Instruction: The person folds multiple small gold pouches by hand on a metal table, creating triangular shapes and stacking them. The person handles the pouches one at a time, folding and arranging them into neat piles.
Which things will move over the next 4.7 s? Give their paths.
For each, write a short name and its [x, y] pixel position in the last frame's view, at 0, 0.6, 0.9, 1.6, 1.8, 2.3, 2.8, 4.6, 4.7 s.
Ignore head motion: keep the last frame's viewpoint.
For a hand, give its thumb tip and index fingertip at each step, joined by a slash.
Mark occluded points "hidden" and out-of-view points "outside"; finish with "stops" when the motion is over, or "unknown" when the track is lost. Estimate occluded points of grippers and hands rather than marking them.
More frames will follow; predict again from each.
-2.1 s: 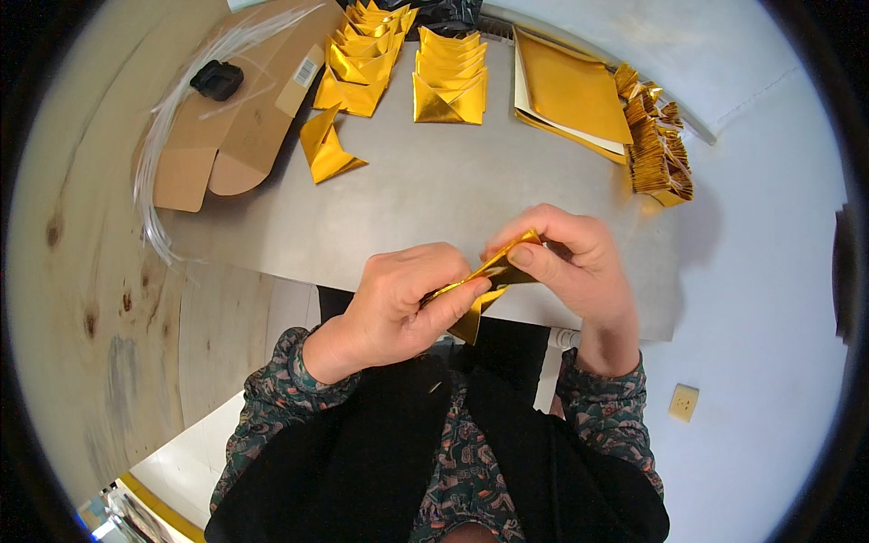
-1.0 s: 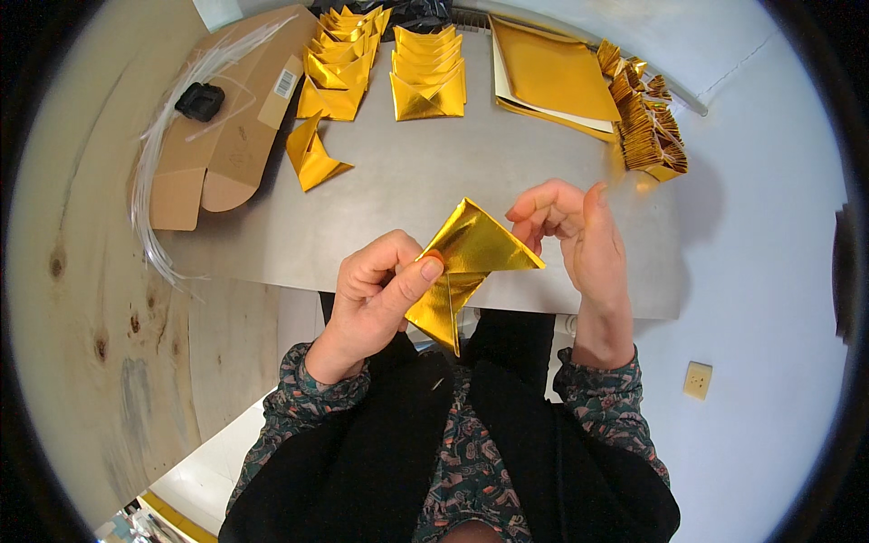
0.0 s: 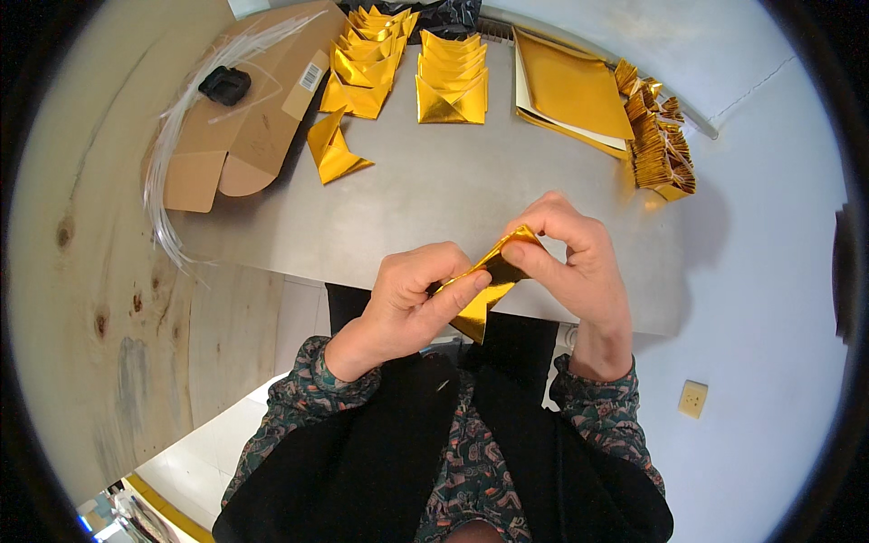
gold foil folded pouch: [489, 278] [492, 294] [493, 287] [469, 206] [459, 199] [450, 225] [460, 218] [467, 205] [466, 202]
gold foil folded pouch: [333, 151] [333, 151] [333, 151] [333, 151] [333, 151] [333, 151] [333, 151] [344, 165] [353, 168]
left hand: [483, 281]/[466, 291] [483, 277]/[466, 302] [484, 274]/[463, 293] [452, 217]/[440, 236] [442, 210]/[433, 232] [424, 210]/[437, 243] [368, 212]/[441, 217] [284, 153]/[325, 143] [295, 153]/[336, 146]
right hand: [513, 246]/[508, 240] [515, 223]/[513, 251] [506, 219]/[506, 235] [461, 260]/[466, 266] [467, 253]/[469, 271] [509, 238]/[507, 189] [498, 218]/[501, 219] [501, 203]/[496, 200] [500, 200]/[494, 197]

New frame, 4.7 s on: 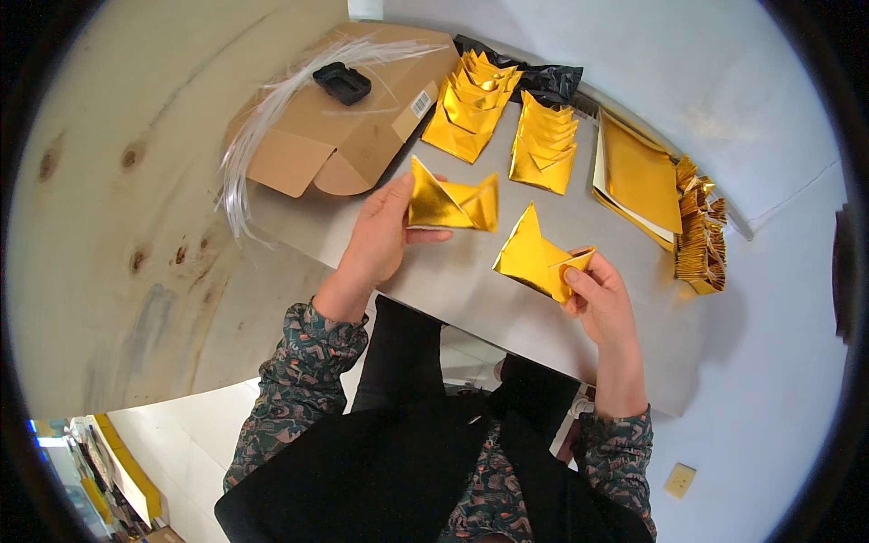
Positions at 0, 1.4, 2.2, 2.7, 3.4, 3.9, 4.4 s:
gold foil folded pouch: [539, 261] [520, 223] [492, 180] hidden hidden hidden hidden
gold foil folded pouch: [452, 204] [518, 215] [489, 172] [519, 177] [506, 184] stops
left hand: [403, 172]/[439, 178] [496, 180]/[510, 198] [449, 140]/[433, 119] [477, 156]/[474, 175] [489, 160]/[489, 180] [486, 159]/[494, 184] [481, 157]/[491, 185]
right hand: [569, 266]/[563, 263] [547, 236]/[542, 239] [514, 197]/[513, 197] [547, 203]/[541, 202] [532, 207]/[526, 204] [530, 208]/[515, 215] [534, 205]/[511, 213]

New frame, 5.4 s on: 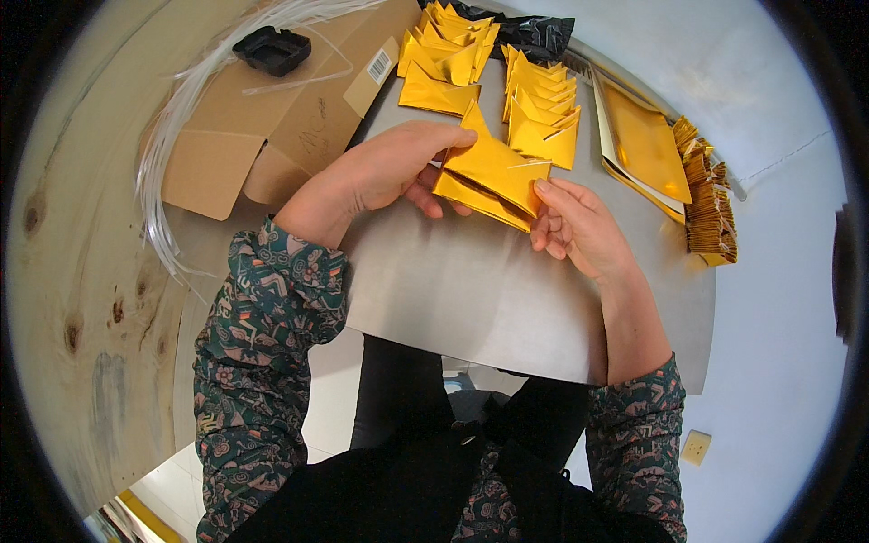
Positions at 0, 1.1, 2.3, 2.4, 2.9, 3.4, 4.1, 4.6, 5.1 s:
stack of folded gold pouches: [445, 54] [445, 54] [445, 54] [445, 54] [445, 54] [445, 54] [465, 144] [464, 136] [465, 136]
left hand: [473, 135]/[477, 160] [479, 113]/[487, 148] [432, 152]/[434, 142] [429, 153]/[432, 143] [435, 155]/[437, 146] [438, 151]/[434, 127] [433, 139]/[427, 119] [435, 140]/[419, 111] [435, 142]/[420, 118]
right hand: [539, 180]/[525, 200] [542, 179]/[531, 201] [525, 157]/[527, 123] [522, 123]/[516, 95] [461, 110]/[459, 90] [482, 118]/[479, 108] [461, 85]/[460, 65] [467, 110]/[469, 108] [467, 81]/[475, 60]

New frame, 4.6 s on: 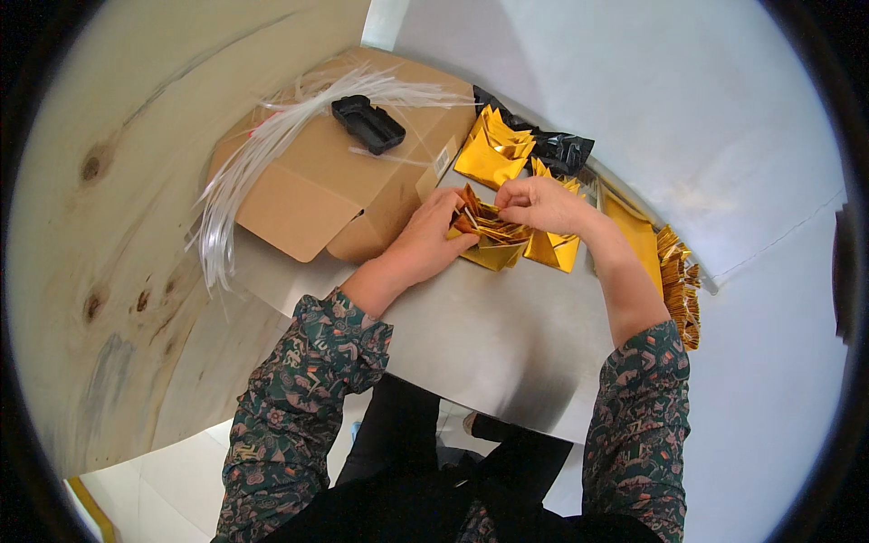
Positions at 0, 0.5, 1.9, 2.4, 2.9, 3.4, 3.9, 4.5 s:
stack of folded gold pouches: [492, 233] [493, 235] [494, 239] [492, 238] [493, 233] [488, 235] [498, 255] [504, 262]
left hand: [472, 236]/[463, 207] [472, 238]/[462, 213] [475, 244]/[469, 214] [471, 245]/[465, 214] [474, 244]/[467, 208] [475, 242]/[453, 177] [485, 257]/[469, 227] [491, 264]/[473, 232]
right hand: [501, 215]/[500, 211] [499, 183]/[508, 165] [503, 166]/[514, 140] [510, 177]/[512, 160] [524, 200]/[514, 186] [503, 258]/[497, 223] [509, 172]/[517, 153] [482, 163]/[501, 133]

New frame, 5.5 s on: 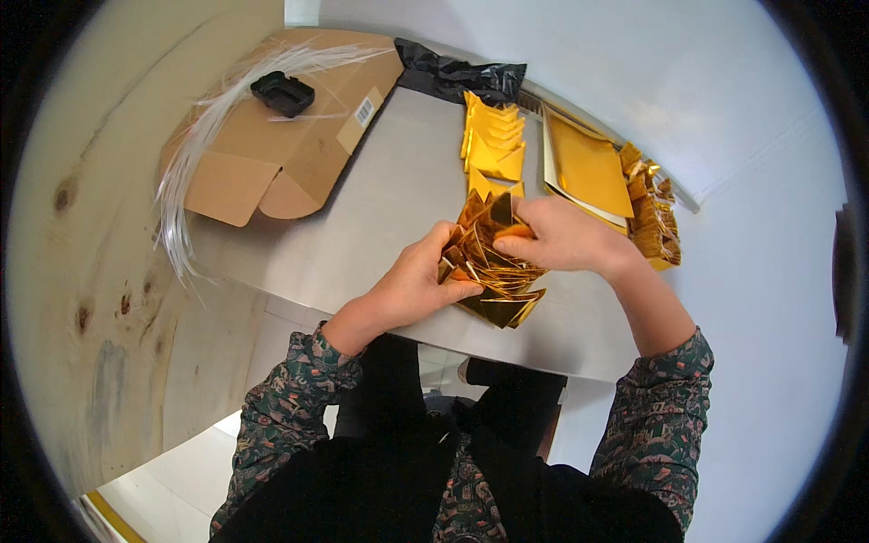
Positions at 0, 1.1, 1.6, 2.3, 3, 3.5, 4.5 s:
stack of folded gold pouches: [492, 263] [482, 237] [495, 292] [472, 406] [514, 459] stops
left hand: [480, 288]/[470, 239] [469, 268]/[424, 209] [514, 307]/[506, 266] [495, 413]/[497, 370] [528, 460]/[524, 421] [533, 475]/[530, 434] [530, 461]/[529, 424]
right hand: [504, 245]/[511, 216] [497, 273]/[506, 234] [481, 346]/[523, 276] [493, 416]/[535, 342] [517, 446]/[513, 420] [520, 458]/[511, 424] [550, 473]/[530, 399]

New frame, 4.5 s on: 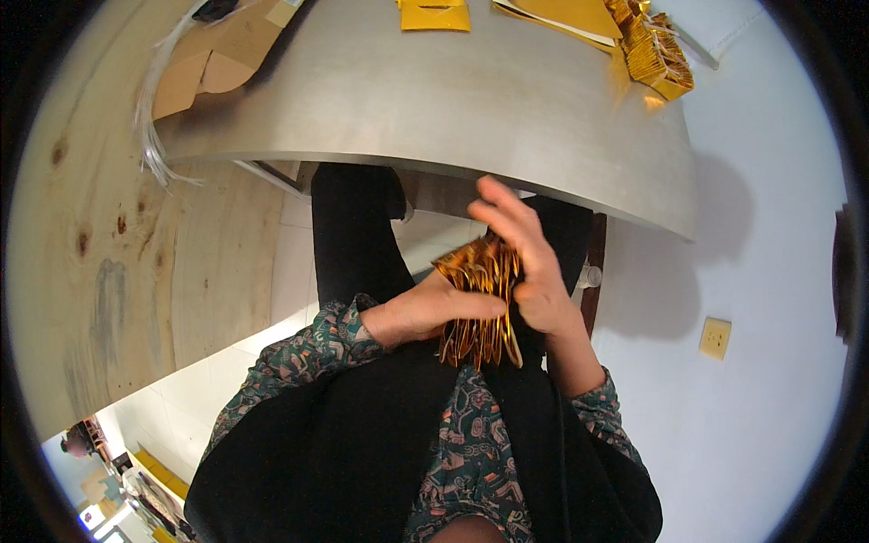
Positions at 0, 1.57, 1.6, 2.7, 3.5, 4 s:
stack of folded gold pouches: [479, 301] [516, 96] [516, 97] [520, 97] [512, 117] [507, 115]
left hand: [502, 300]/[508, 257] [524, 77]/[489, 54] [524, 78]/[490, 56] [522, 73]/[489, 57] [510, 91]/[469, 70] [489, 135]/[483, 87]
right hand: [516, 309]/[488, 211] [539, 114]/[562, 70] [535, 117]/[556, 74] [541, 75]/[548, 80] [517, 137]/[542, 84] [528, 139]/[535, 102]

